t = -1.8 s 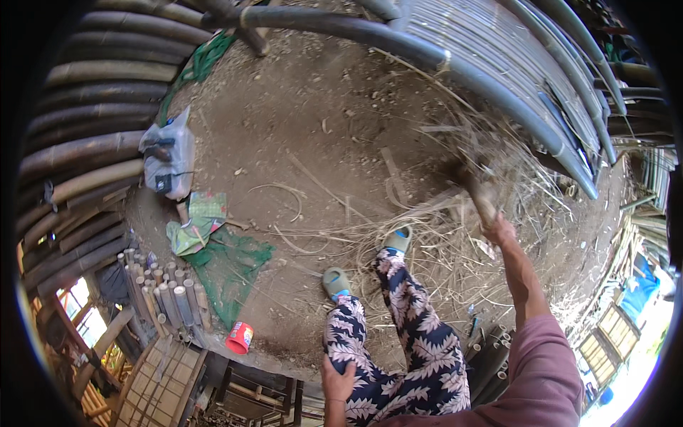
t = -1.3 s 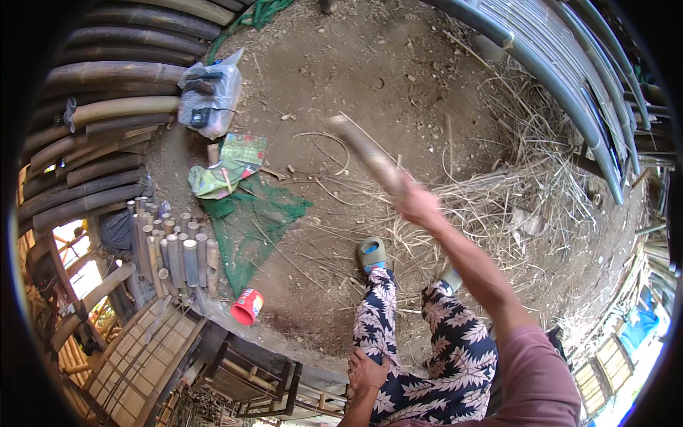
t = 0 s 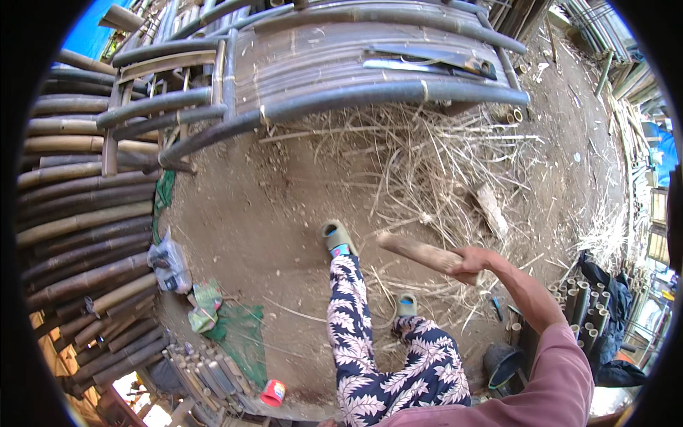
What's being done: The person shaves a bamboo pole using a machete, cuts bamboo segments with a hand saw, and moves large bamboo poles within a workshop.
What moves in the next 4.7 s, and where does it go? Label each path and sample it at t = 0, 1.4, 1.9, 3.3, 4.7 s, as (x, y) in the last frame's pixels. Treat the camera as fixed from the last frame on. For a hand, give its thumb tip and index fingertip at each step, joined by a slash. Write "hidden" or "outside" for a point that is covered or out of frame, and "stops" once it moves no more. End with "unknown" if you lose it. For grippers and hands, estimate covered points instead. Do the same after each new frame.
short pale bamboo piece: (427, 256) (442, 178) (473, 219) (450, 158) (450, 158)
cracked grey bamboo segment: (155, 106) (155, 106) (155, 106) (135, 113) (290, 64)
left hand: (324, 411)/(329, 415) (317, 143)/(309, 111) (310, 138)/(303, 111) (122, 118)/(128, 121) (157, 46)/(160, 38)
right hand: (447, 272)/(448, 251) (452, 193)/(467, 177) (488, 242)/(500, 235) (356, 174)/(365, 179) (305, 76)/(313, 58)

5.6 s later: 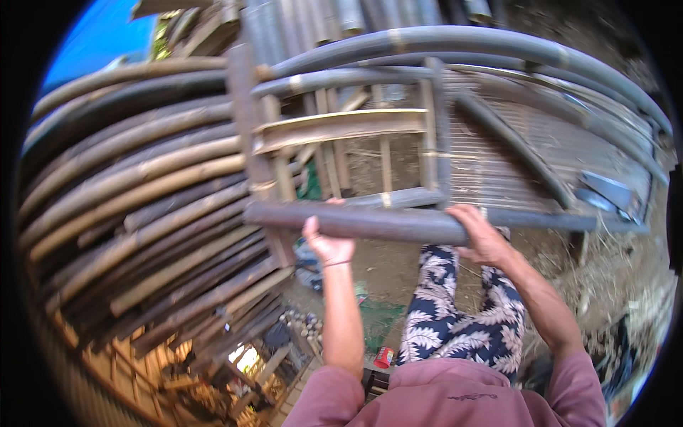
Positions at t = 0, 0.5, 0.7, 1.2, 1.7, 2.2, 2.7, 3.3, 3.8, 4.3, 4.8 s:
dark brown bamboo segment: (357, 222) (356, 207) (354, 198) (363, 191) (365, 190) (356, 192) (337, 193) (334, 195) (333, 198) (465, 244) (527, 299)
left hand: (310, 219)/(328, 202) (319, 206)/(330, 199) (310, 201)/(319, 192) (301, 192)/(308, 187) (286, 194)/(292, 187) (303, 196)/(310, 189) (294, 207)/(303, 191) (287, 207)/(296, 191) (273, 209)/(283, 185) (462, 214)/(461, 187) (542, 274)/(528, 275)
right hand: (458, 249)/(449, 210) (460, 213)/(458, 181) (436, 200)/(455, 180) (431, 192)/(440, 184) (431, 190)/(434, 186) (414, 204)/(415, 172) (418, 197)/(411, 169) (415, 196)/(410, 168) (419, 215)/(415, 186) (612, 265)/(622, 253) (631, 229)/(634, 213)

